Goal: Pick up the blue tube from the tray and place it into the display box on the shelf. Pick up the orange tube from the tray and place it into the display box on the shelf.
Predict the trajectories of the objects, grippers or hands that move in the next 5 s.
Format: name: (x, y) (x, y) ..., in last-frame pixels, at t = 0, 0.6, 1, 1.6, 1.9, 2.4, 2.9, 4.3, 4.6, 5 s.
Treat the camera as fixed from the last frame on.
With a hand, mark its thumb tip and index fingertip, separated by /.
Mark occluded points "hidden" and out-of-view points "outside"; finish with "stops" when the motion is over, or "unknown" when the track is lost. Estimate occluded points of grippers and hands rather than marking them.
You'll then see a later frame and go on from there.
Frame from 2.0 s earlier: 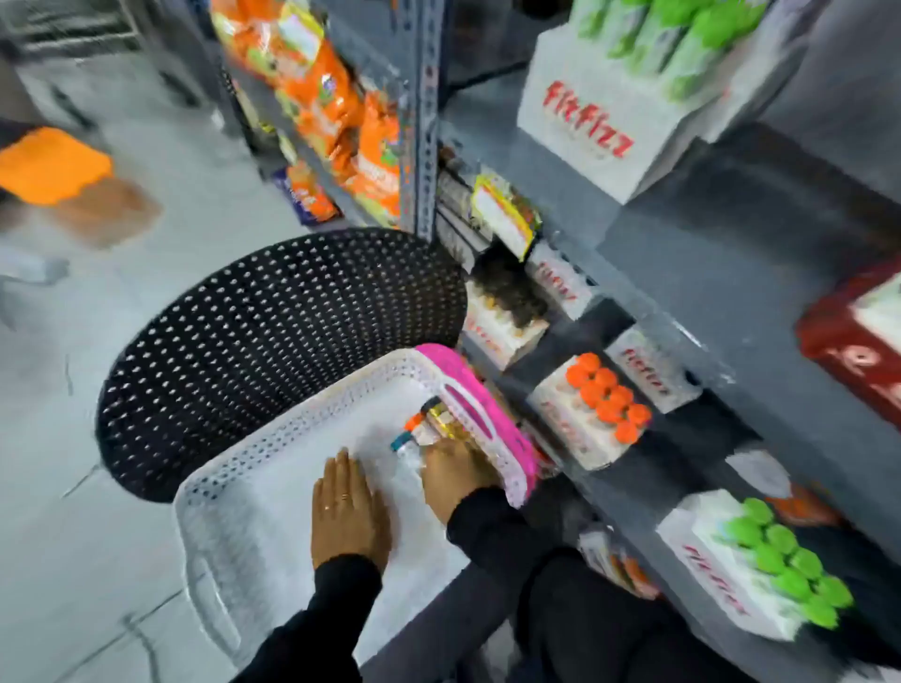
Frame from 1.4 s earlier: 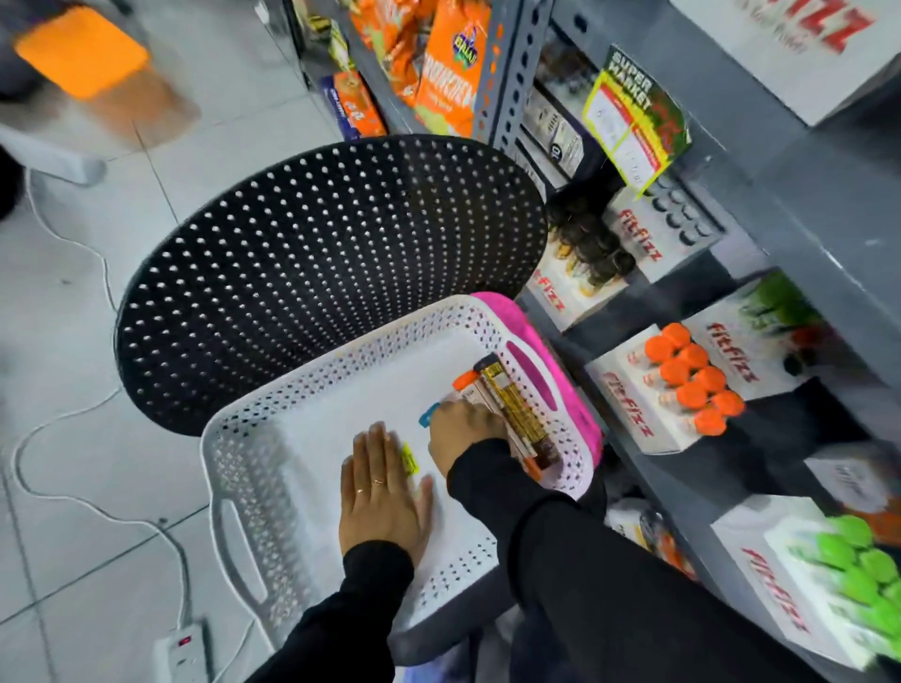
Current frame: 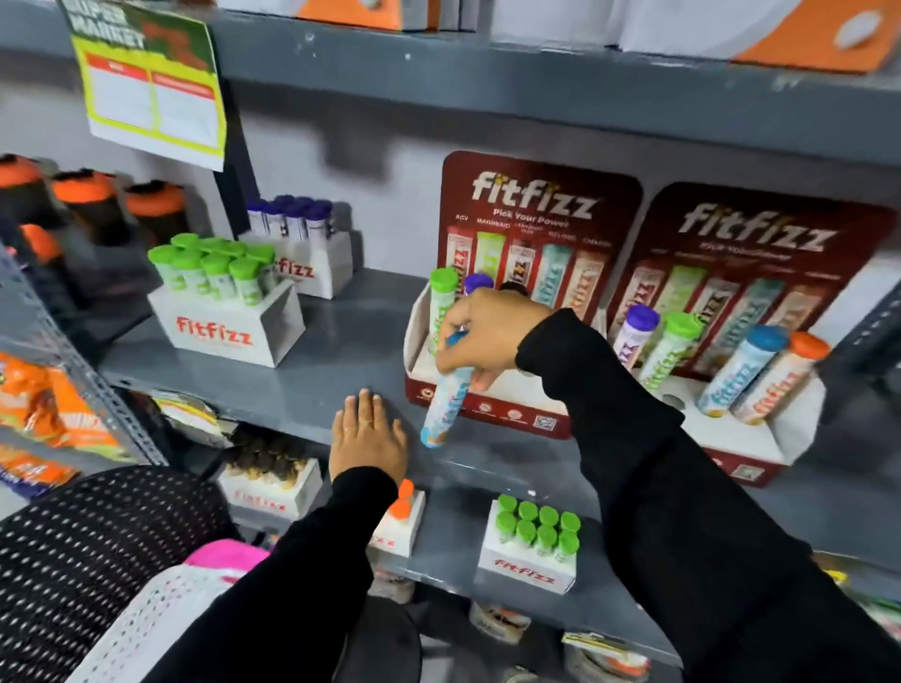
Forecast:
blue fitfizz tube: (446, 397) (462, 385) (480, 388) (536, 363) (564, 326) (576, 326) (583, 329) hidden hidden hidden
orange fitfizz tube: hidden hidden hidden hidden hidden hidden hidden (202, 637) (226, 645) (260, 658)
left hand: (394, 417)/(371, 394) (395, 416)/(373, 389) (396, 414)/(373, 388) (397, 414)/(374, 387) (397, 414)/(373, 386) (397, 413)/(373, 386) (397, 414)/(374, 386) outside outside outside
right hand: (440, 363)/(445, 359) (473, 348)/(443, 331) (478, 351)/(465, 323) (525, 305)/(522, 284) (558, 277)/(562, 255) (587, 276)/(594, 255) (583, 287)/(600, 253) (207, 630)/(209, 625) (215, 646)/(207, 634) (215, 620)/(213, 588)

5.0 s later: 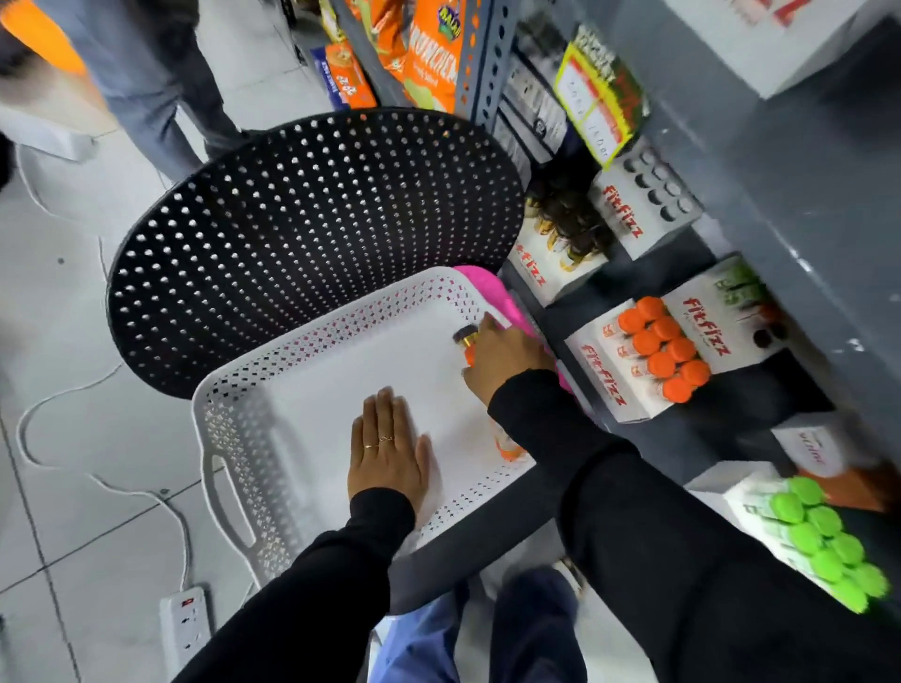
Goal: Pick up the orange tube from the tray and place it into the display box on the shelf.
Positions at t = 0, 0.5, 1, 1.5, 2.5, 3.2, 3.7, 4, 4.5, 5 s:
orange fitfizz tube: (496, 420) (754, 367) outside outside outside outside outside outside outside outside
left hand: (422, 426)/(390, 404) (655, 330)/(621, 273) outside outside outside outside outside outside outside (664, 335)/(646, 293)
right hand: (478, 356)/(486, 323) (819, 297)/(850, 308) outside outside outside unknown

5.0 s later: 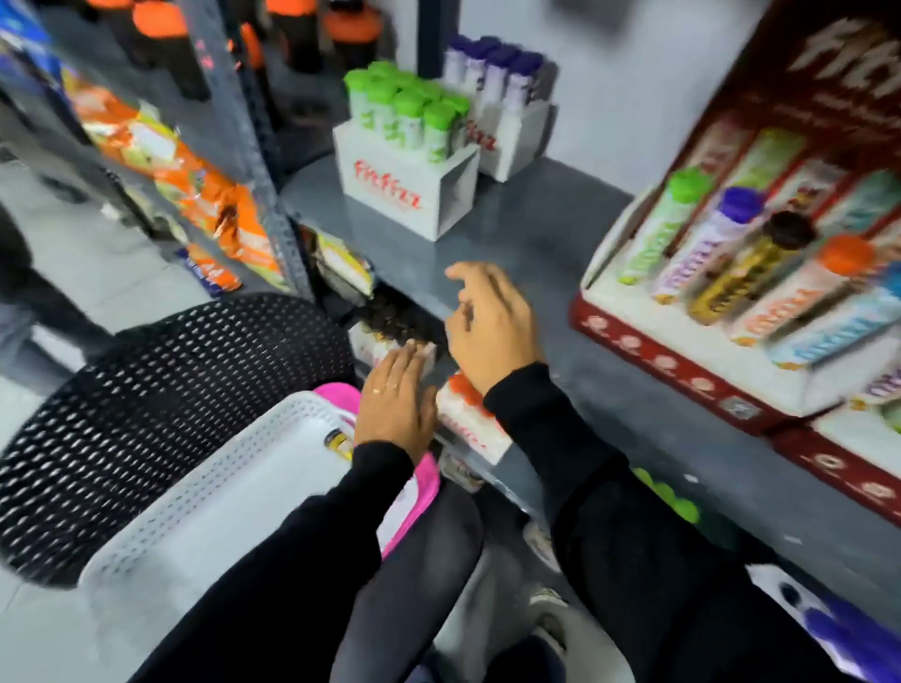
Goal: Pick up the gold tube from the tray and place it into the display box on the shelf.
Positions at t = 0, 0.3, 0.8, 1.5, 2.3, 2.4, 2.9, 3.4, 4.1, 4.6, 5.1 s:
gold fitfizz tube: (342, 446) (342, 446) (388, 435) (474, 414) outside outside outside outside outside outside outside
left hand: (427, 390)/(418, 366) (313, 507)/(296, 512) (307, 512)/(287, 506) (436, 415)/(405, 390) (728, 458)/(665, 400) (728, 458)/(667, 399) (739, 458)/(665, 401) (767, 485)/(666, 403) (748, 461)/(671, 402) (765, 477)/(671, 402) (774, 485)/(674, 402)
right hand: (469, 317)/(447, 283) (337, 424)/(331, 408) (328, 441)/(332, 440) (440, 360)/(446, 358) outside outside outside outside outside outside outside

